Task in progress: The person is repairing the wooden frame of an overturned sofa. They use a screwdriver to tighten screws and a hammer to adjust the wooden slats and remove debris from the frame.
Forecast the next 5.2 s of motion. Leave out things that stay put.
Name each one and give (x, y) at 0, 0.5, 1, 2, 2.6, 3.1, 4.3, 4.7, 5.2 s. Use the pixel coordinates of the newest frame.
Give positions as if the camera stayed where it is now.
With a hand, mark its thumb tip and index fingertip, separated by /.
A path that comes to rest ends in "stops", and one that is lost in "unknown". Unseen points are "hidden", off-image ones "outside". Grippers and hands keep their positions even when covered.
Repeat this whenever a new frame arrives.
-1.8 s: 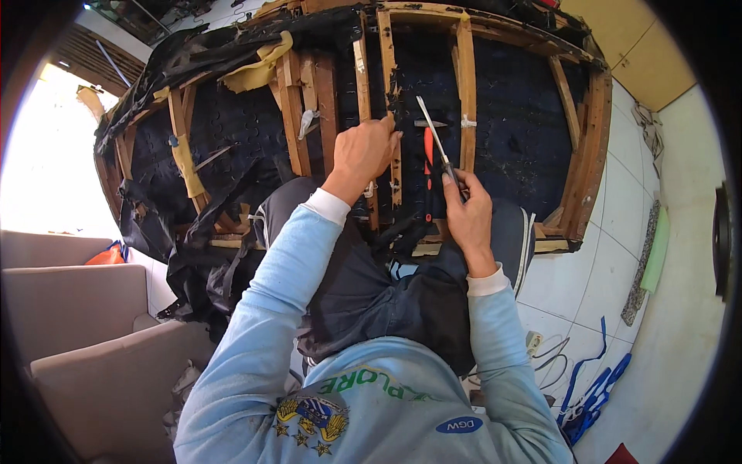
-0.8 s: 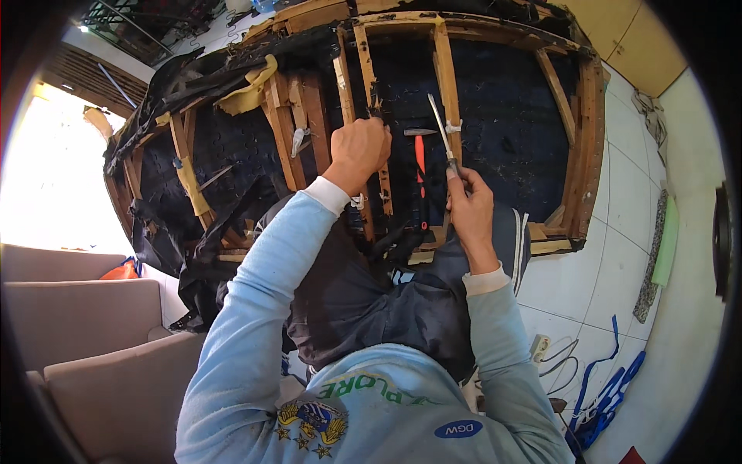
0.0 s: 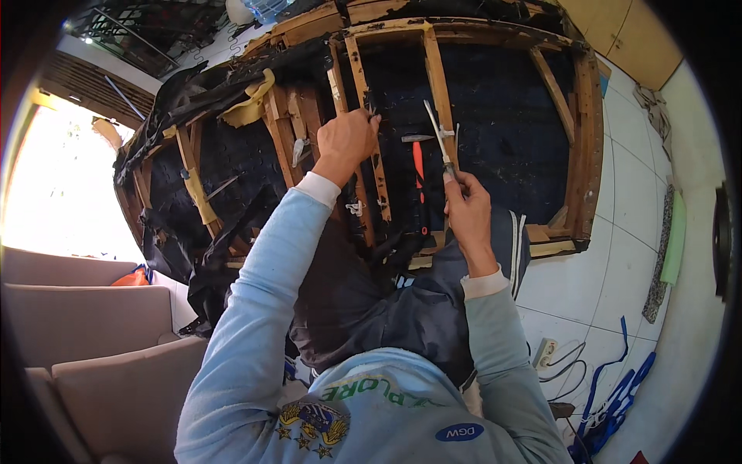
black-handled flathead screwdriver: (444, 157) (426, 154) (408, 162) (412, 169) (399, 165) (405, 168) (385, 118) (407, 147) (421, 161)
left hand: (378, 117)/(363, 125) (376, 151)/(362, 151) (374, 122)/(361, 118) (393, 124)/(393, 143) (388, 128)/(391, 145) (327, 102)/(347, 112) (376, 123)/(366, 132) (375, 120)/(367, 119) (386, 126)/(365, 119)
right hand: (446, 177)/(445, 178) (426, 184)/(433, 181) (417, 189)/(424, 175) (433, 175)/(423, 164) (405, 192)/(403, 168) (411, 201)/(417, 178) (384, 146)/(389, 130) (408, 182)/(417, 163) (431, 183)/(435, 163)

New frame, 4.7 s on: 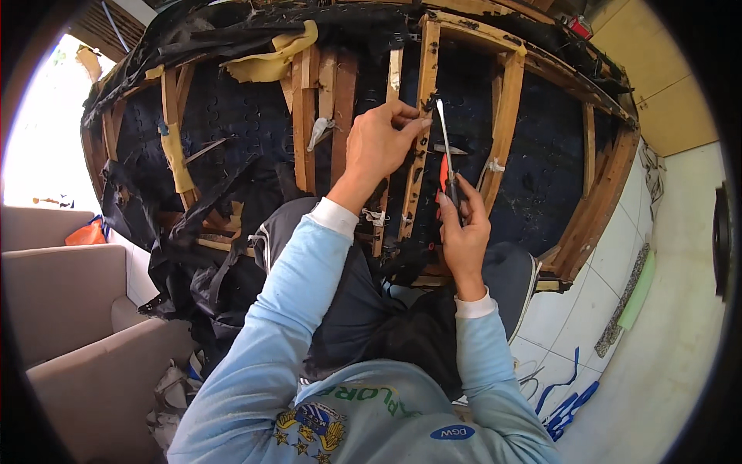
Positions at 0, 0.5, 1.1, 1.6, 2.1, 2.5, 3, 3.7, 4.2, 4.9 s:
black-handled flathead screwdriver: (449, 162) (456, 179) (441, 165) (454, 177) (446, 179) (444, 185) (445, 179) (435, 160) (452, 182) (443, 178)
left hand: (425, 122)/(412, 115) (435, 133)/(409, 114) (430, 125)/(407, 110) (423, 139)/(421, 118) (418, 135)/(422, 117) (421, 139)/(429, 120) (417, 135)/(421, 124) (413, 130)/(407, 121) (400, 92)/(405, 101) (420, 118)/(414, 104)
right hand: (442, 201)/(453, 181) (462, 207)/(469, 185) (447, 197)/(450, 179) (463, 211)/(472, 192) (450, 211)/(457, 192) (448, 205)/(441, 197) (445, 205)/(452, 202) (440, 191)/(448, 182) (460, 212)/(471, 196) (447, 203)/(453, 184)

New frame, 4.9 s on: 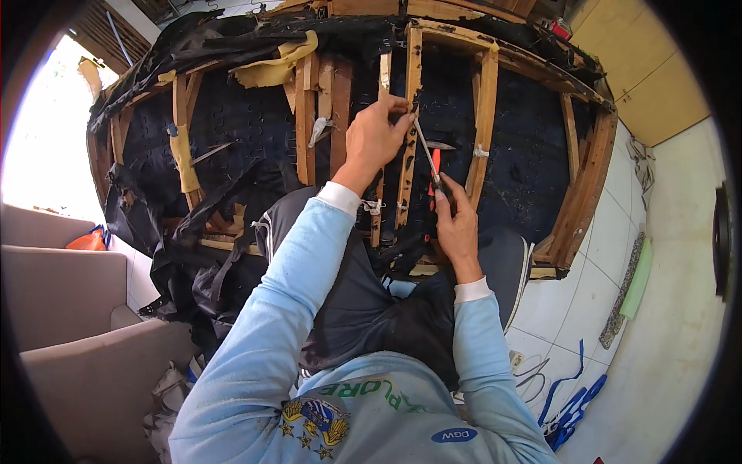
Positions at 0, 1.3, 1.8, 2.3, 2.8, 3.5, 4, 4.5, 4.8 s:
black-handled flathead screwdriver: (434, 169) (435, 186) (429, 205) (429, 212) (435, 207) (440, 205) (441, 208) (442, 207) (447, 205)
left hand: (409, 115)/(404, 104) (410, 138)/(398, 125) (411, 176)/(405, 142) (422, 210)/(403, 166) (417, 177)/(396, 147) (430, 223)/(405, 175) (429, 253)/(402, 207) (420, 293)/(400, 252) (421, 259)/(419, 235)
right hand: (439, 192)/(443, 175) (443, 209)/(445, 193) (435, 224)/(437, 209) (432, 234)/(431, 225) (438, 229)/(436, 216) (441, 228)/(439, 215) stops

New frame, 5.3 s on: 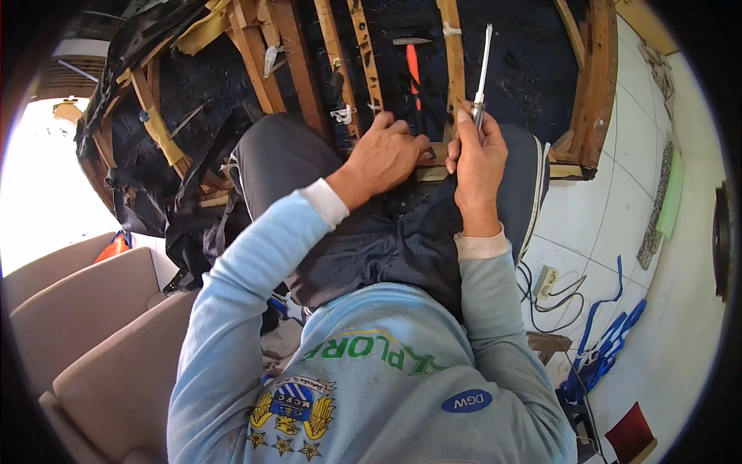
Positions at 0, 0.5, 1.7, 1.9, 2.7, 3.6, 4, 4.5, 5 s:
black-handled flathead screwdriver: (480, 93) (488, 105) (473, 99) (470, 98) (462, 98) (432, 147) (444, 189) (459, 195) (450, 178)
left hand: (419, 158)/(416, 148) (413, 232)/(406, 227) (400, 152)/(388, 152) (392, 154)/(383, 149) (383, 148)/(386, 142) (394, 157)/(392, 147) (386, 162)/(393, 156) (379, 170)/(400, 136) (395, 161)/(396, 117)
right hand: (461, 111)/(459, 109) (472, 113)/(466, 110) (458, 114)/(455, 113) (456, 115)/(453, 113) (449, 117)/(447, 114) (437, 178)/(440, 168) (449, 228)/(456, 213) (477, 219)/(472, 202) (467, 201)/(463, 183)

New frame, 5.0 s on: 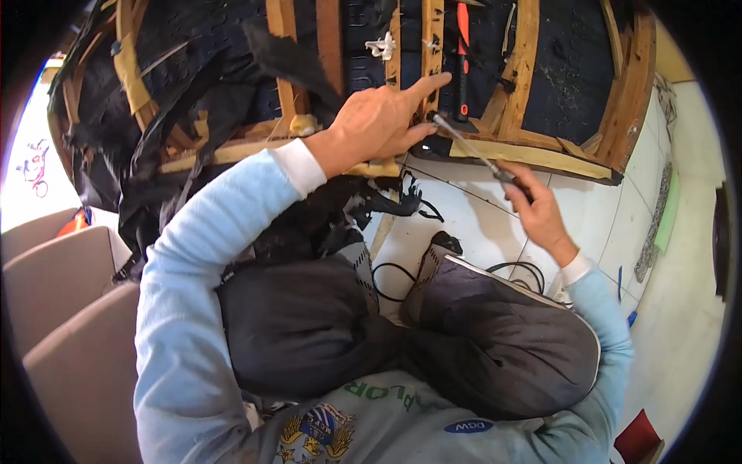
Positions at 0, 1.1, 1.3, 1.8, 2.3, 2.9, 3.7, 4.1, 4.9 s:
black-handled flathead screwdriver: (486, 161) (448, 164) (445, 162) (444, 181) (430, 152) (467, 173) (463, 206) (467, 204) (456, 211)
left hand: (430, 128)/(441, 72) (448, 120)/(411, 116) (446, 121)/(409, 118) (439, 120)/(408, 118) (427, 131)/(405, 100) (419, 133)/(410, 106) (409, 162)/(412, 152) (420, 122)/(432, 170) (424, 164)/(411, 182)
right hand: (505, 190)/(499, 168) (446, 189)/(451, 167) (444, 193)/(453, 171) (453, 209)/(439, 187) (435, 173)/(445, 154) (455, 204)/(463, 190) (464, 234)/(459, 227) (465, 230)/(460, 223) (459, 236)/(458, 228)

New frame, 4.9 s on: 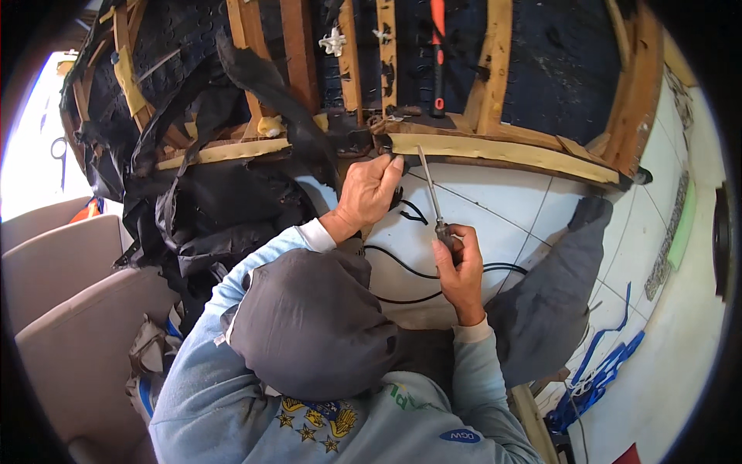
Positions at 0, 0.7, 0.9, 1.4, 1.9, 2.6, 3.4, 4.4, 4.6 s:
black-handled flathead screwdriver: (437, 212) (466, 170) (461, 172) (413, 171) (688, 226) (425, 197) (404, 201) (417, 209) (409, 216)
left hand: (399, 161)/(387, 180) (405, 161)/(402, 180) (403, 161)/(402, 178) (397, 165)/(393, 163) (399, 170)/(391, 172) (319, 112)/(312, 125) (403, 168)/(415, 173) (322, 145)/(357, 145) (359, 160)/(382, 161)
right hand: (438, 239)/(439, 231) (491, 187)/(490, 167) (485, 188)/(485, 170) (415, 188)/(416, 190) (674, 236)/(625, 187) (428, 220)/(431, 219) (389, 232)/(388, 219) (421, 237)/(425, 222) (414, 247)/(417, 230)

